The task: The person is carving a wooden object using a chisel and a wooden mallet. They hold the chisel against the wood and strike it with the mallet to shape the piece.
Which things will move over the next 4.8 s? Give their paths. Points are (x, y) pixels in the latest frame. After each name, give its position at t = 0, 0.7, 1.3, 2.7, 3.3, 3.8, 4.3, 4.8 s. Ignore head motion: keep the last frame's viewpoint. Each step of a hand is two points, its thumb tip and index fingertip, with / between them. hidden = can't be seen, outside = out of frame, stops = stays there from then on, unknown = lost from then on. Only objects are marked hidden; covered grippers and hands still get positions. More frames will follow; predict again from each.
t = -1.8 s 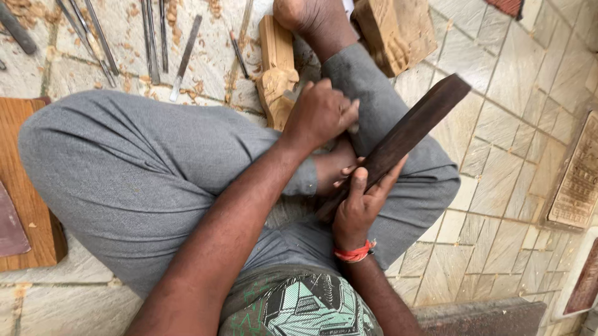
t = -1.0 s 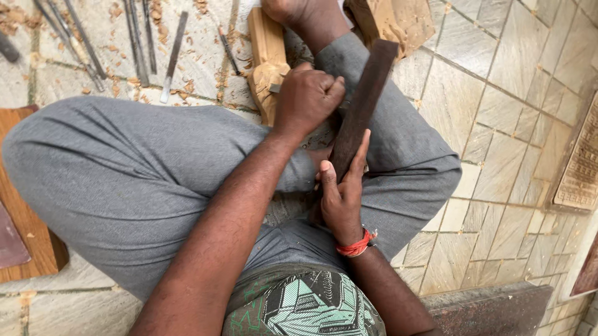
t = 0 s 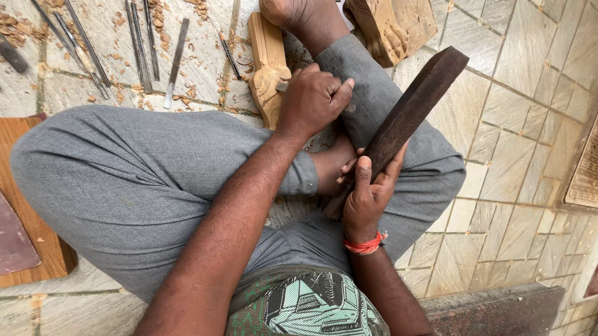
dark wooden mallet stick: (404, 126) (372, 126) (395, 115) (358, 98) (372, 92) (385, 98) (360, 96) (357, 103)
wide flat steel chisel: (316, 97) (313, 90) (312, 83) (306, 79) (297, 78) (299, 83) stops
left hand: (353, 81)/(332, 102) (343, 68)/(325, 92) (344, 54)/(326, 83) (334, 46)/(321, 71) (322, 47)/(312, 78) (325, 53)/(311, 83) (322, 52)/(310, 85) (333, 60)/(318, 90)
right hand: (364, 158)/(406, 136) (339, 159)/(379, 129) (361, 155)/(401, 127) (350, 142)/(380, 102) (356, 142)/(383, 104) (362, 140)/(391, 107) (343, 145)/(376, 105) (341, 149)/(374, 111)

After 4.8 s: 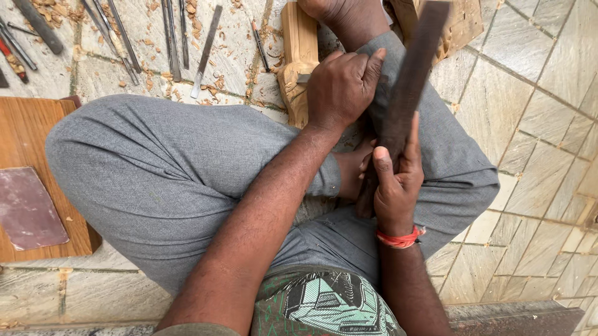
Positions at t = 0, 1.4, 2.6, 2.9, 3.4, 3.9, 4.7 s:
dark wooden mallet stick: (404, 103) (389, 113) (374, 130) (369, 134) (415, 130) (409, 128) (421, 119)
wide flat steel chisel: (340, 79) (335, 85) (324, 101) (319, 104) (334, 96) (337, 89) (342, 81)
left hand: (384, 55)/(361, 85) (369, 61)/(352, 92) (353, 88)/(338, 106) (346, 100)/(333, 109) (362, 85)/(348, 104) (362, 73)/(349, 93) (373, 58)/(359, 86)
right hand: (380, 149)/(420, 113) (366, 157)/(407, 125) (344, 168)/(392, 138) (341, 171)/(384, 141) (372, 161)/(421, 140) (359, 163)/(409, 136) (382, 156)/(428, 131)

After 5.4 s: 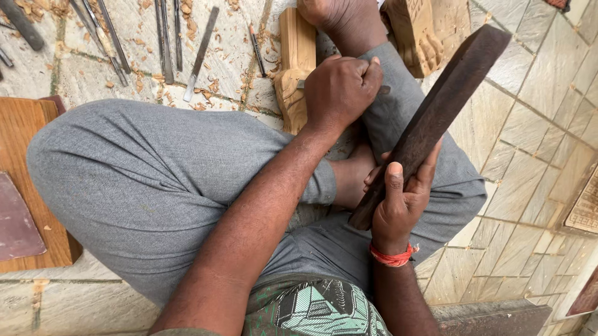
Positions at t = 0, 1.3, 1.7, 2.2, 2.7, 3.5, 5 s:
dark wooden mallet stick: (434, 121) (392, 114) (447, 146) (481, 208) (473, 203) (477, 212) (481, 200)
carved wooden lion-paw leg: (296, 73) (296, 73) (296, 73) (293, 70) (343, 52) (426, 39) (334, 129)
wide flat steel chisel: (343, 88) (334, 81) (287, 49) (273, 80) (293, 74) (380, 52) (186, 7)
left hand: (375, 60)/(359, 92) (364, 46)/(351, 81) (300, 3)/(299, 33) (313, 106)/(275, 75) (324, 81)/(306, 49) (368, 33)/outside outside
right hand: (394, 165)/(439, 137) (376, 161)/(413, 122) (421, 181)/(456, 150) (453, 225)/(484, 205) (447, 220)/(477, 202) (458, 231)/(477, 207) (462, 227)/(471, 199)

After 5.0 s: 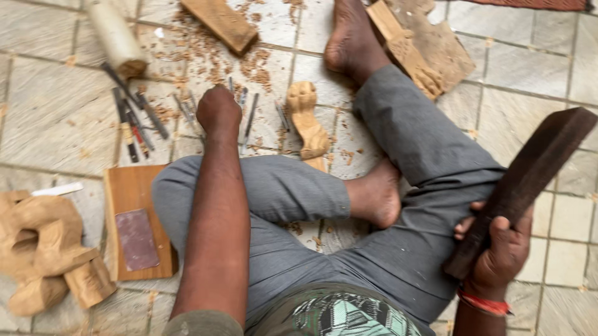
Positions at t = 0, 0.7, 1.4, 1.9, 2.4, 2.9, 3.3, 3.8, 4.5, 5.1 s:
dark wooden mallet stick: (520, 187) (455, 174) (474, 175) (474, 163) (468, 160) (398, 140) (420, 135) (391, 128) (400, 120) (393, 118)
wide flat steel chisel: (239, 105) (242, 122) stops
thin dark steel gouge: (232, 91) (231, 111) (303, 110) (338, 119) (346, 118) (353, 120) (346, 123) (344, 121) (342, 118) (339, 117)
left hand: (229, 102)/(225, 101) (237, 108)/(223, 104) (296, 100)/(288, 83) (337, 131)/(346, 121) (338, 136)/(348, 128) (341, 142)/(348, 136) (339, 142)/(343, 136) (335, 139)/(340, 136) (329, 136)/(339, 133) (330, 134)/(334, 130)
right hand: (501, 218)/(514, 191) (443, 216)/(459, 177) (455, 214)/(480, 179) (445, 212)/(478, 176) (436, 208)/(473, 177) (402, 188)/(425, 142) (411, 174)/(426, 136) (404, 167)/(421, 126) (407, 161)/(422, 118) (406, 157)/(415, 114)

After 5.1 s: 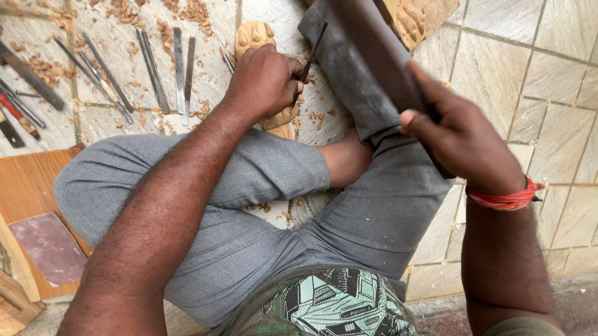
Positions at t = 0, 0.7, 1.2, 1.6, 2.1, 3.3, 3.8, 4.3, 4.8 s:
dark wooden mallet stick: (385, 63) (393, 64) (378, 61) (375, 56) (346, 76) (508, 117) (504, 120) (515, 122) (493, 140)
carved wooden lion-paw leg: (278, 114) (278, 114) (278, 114) (278, 114) (278, 114) (278, 114) (322, 92) (305, 92) (293, 84)
thin dark steel gouge: (311, 60) (309, 60) (307, 59) (303, 62) (290, 83) (204, 66) stops
left hand: (298, 81)/(303, 75) (295, 85)/(300, 82) (293, 87)/(295, 78) (289, 87)/(294, 79) (289, 94)/(288, 85) (276, 93)/(239, 103) (292, 132)/(272, 109) (294, 132)/(272, 114) (150, 45)/(150, 53)
right hand: (400, 116)/(412, 58) (396, 116)/(409, 58) (400, 118)/(408, 61) (392, 121)/(402, 63) (389, 139)/(391, 86) (461, 160)/(470, 147) (455, 161)/(464, 143) (463, 164)/(473, 152) (461, 159)/(468, 156)

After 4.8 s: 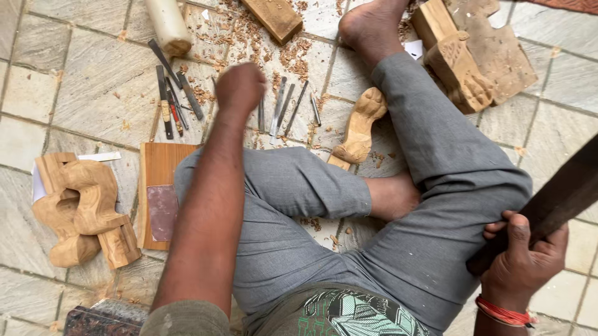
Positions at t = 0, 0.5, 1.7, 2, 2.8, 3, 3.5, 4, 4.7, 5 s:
dark wooden mallet stick: (556, 201) (558, 198) (563, 192) (567, 175) (575, 173) (561, 175) (450, 127) (451, 120) (428, 113) (424, 110)
wide flat steel chisel: (278, 105) (282, 101) (285, 87) (286, 91) (383, 115) (384, 115) (383, 115) (383, 116) (377, 117) (375, 118)
left hand: (263, 89)/(262, 95) (284, 113)/(265, 111) (281, 113)/(267, 113) (291, 101)/(274, 102) (377, 132)/(375, 118) (376, 131)/(374, 117) (377, 131)/(375, 116) (374, 132)/(371, 118) stops
right hand: (518, 214)/(527, 214) (520, 212)/(530, 212) (521, 211)/(531, 207) (519, 210)/(531, 204) (521, 209)/(536, 200) (515, 204)/(540, 189) (447, 170)/(479, 120) (444, 161)/(470, 110) (450, 160)/(465, 110) (447, 159)/(461, 106)

